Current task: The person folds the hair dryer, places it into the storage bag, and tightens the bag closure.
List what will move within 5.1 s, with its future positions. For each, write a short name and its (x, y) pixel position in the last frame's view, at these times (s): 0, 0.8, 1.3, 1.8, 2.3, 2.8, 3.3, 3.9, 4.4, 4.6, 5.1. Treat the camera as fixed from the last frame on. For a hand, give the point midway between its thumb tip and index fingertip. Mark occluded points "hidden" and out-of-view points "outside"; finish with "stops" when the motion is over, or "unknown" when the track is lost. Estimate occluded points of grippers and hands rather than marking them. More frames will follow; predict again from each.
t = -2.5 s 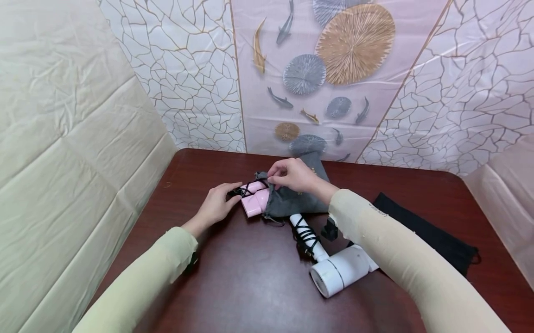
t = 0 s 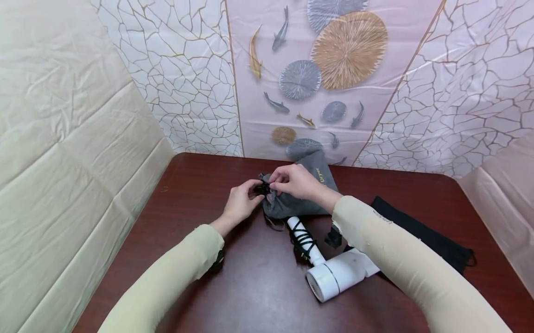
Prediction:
pink hair dryer with black cord: (264, 191) (269, 196) (263, 204) (263, 204) (263, 204) (262, 214) hidden hidden hidden hidden hidden
gray drawstring bag: (300, 188) (300, 186) (295, 182) (287, 186) (288, 186) (275, 186) (272, 187) stops
left hand: (268, 188) (264, 183) (256, 197) (249, 196) (254, 190) (239, 197) (255, 210) (256, 209) (249, 209) (242, 207) (235, 207)
right hand: (276, 185) (277, 185) (270, 187) (260, 194) (262, 195) (261, 200) (267, 210) (283, 221) (288, 228) (286, 230) (282, 234)

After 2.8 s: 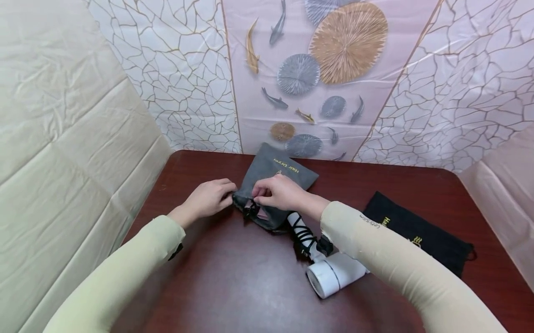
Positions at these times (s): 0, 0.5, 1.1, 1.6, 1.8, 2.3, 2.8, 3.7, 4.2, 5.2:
pink hair dryer with black cord: (261, 212) hidden hidden hidden hidden hidden hidden hidden (259, 188) (259, 189)
gray drawstring bag: (275, 183) (271, 185) (272, 187) (270, 187) (269, 187) (268, 187) (262, 187) (254, 186) (254, 174) (257, 180)
left hand: (238, 195) (254, 208) (256, 207) (248, 207) (241, 204) (234, 205) (226, 210) (218, 210) (217, 187) (208, 177)
right hand: (260, 198) (266, 207) (283, 219) (288, 225) (285, 227) (282, 232) (281, 228) (282, 214) (296, 182) (325, 172)

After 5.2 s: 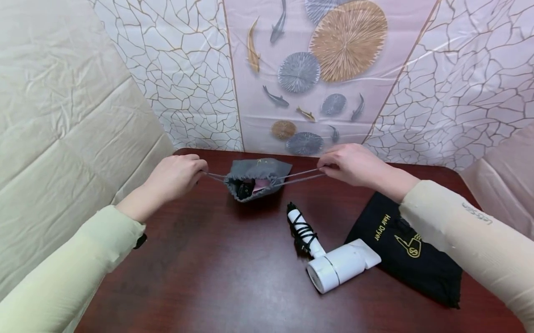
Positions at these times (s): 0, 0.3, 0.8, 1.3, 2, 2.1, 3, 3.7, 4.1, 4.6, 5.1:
left hand: (210, 174) (200, 165) (191, 171) (194, 186) (232, 203) (245, 204) (259, 204) (252, 204) (245, 203) (240, 202) (243, 205)
right hand: (325, 170) (345, 169) (366, 184) (365, 188) (331, 192) (324, 193) (297, 209) (285, 208) (289, 199) (295, 199) (295, 205)

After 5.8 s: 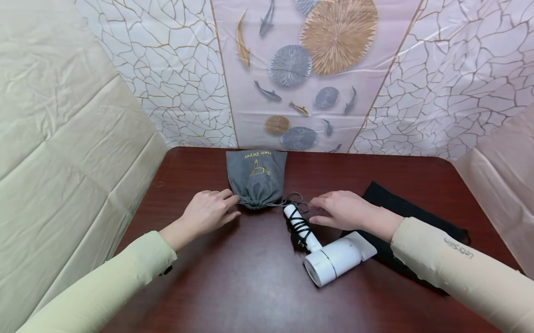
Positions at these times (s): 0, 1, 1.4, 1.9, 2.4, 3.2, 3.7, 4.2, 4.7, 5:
white hair dryer with black cord: (325, 252) (325, 252) (325, 252) (325, 252) (325, 250) (333, 245) (354, 249) (346, 276) (353, 289) (346, 283)
left hand: (242, 206) (283, 217) (288, 219) (282, 219) (281, 221) (280, 215) (282, 216) (287, 229) (284, 227) (283, 224)
right hand: (315, 213) (335, 224) (343, 237) (339, 254) (335, 256) (345, 253) (365, 261) (360, 286) (366, 300) (360, 296)

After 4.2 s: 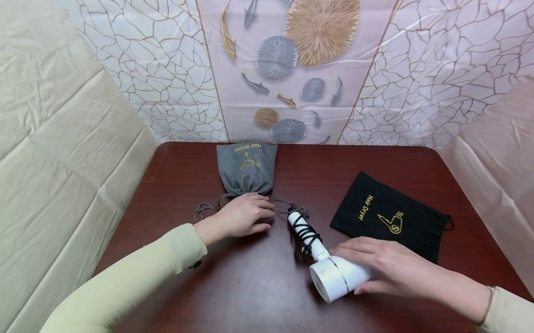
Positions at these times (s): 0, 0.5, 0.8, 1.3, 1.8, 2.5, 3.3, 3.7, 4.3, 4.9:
white hair dryer with black cord: (332, 262) (338, 273) (331, 268) (314, 243) (300, 233) (291, 232) (288, 232) stops
left hand: (277, 220) (275, 218) (273, 215) (268, 200) (263, 192) (261, 185) (267, 183) (268, 182) (270, 180) (272, 181)
right hand: (346, 271) (351, 283) (345, 279) (326, 250) (312, 239) (302, 238) (299, 240) stops

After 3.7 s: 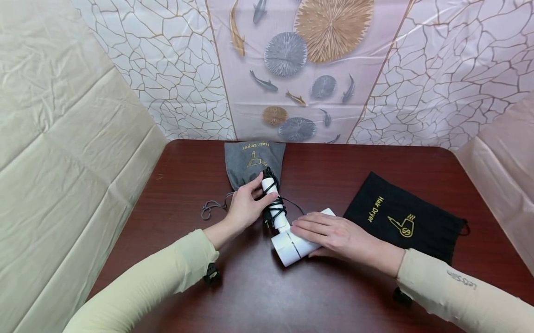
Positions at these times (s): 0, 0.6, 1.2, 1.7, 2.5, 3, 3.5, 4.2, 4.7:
left hand: (275, 182) (277, 179) (280, 180) (284, 183) (297, 184) (300, 193) (301, 200) (300, 201) (302, 193)
right hand: (304, 241) (303, 240) (303, 242) (303, 245) (300, 245) (299, 249) (295, 252) (293, 250) (294, 238)

